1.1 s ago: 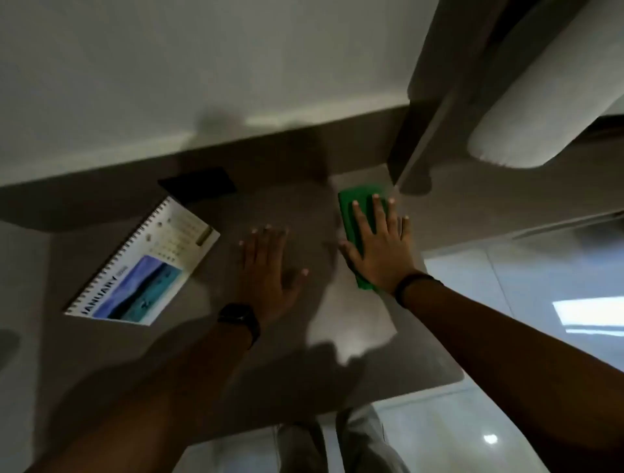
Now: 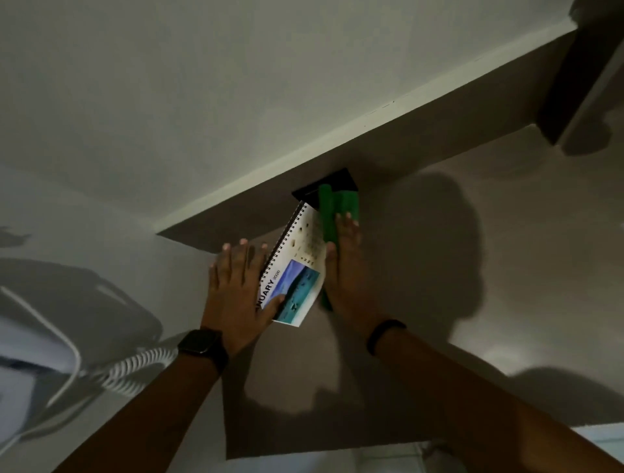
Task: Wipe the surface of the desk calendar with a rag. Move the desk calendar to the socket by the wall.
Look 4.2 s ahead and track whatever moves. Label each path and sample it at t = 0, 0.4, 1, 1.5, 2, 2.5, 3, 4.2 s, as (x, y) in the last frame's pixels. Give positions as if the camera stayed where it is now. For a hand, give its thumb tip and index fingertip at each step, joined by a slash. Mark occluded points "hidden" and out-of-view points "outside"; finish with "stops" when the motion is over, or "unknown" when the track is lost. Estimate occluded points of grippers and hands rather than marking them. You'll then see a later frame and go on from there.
green rag: (338, 239) (309, 246) (316, 235) (311, 251) (322, 232) (313, 233) (430, 214) (511, 199)
spiral-bound desk calendar: (295, 267) (292, 265) (292, 262) (292, 264) (289, 263) (290, 261) (303, 256) (292, 266)
left hand: (287, 290)/(257, 244) (284, 300)/(262, 247) (286, 304)/(260, 254) (286, 305)/(260, 255) (287, 306)/(260, 256) (292, 299)/(258, 255) (343, 284)/(310, 221) (287, 315)/(263, 315)
right hand: (330, 242)/(340, 217) (293, 250)/(316, 223) (296, 241)/(319, 216) (293, 258)/(316, 232) (306, 233)/(330, 212) (296, 237)/(318, 215) (439, 205)/(443, 179) (347, 239)/(328, 216)

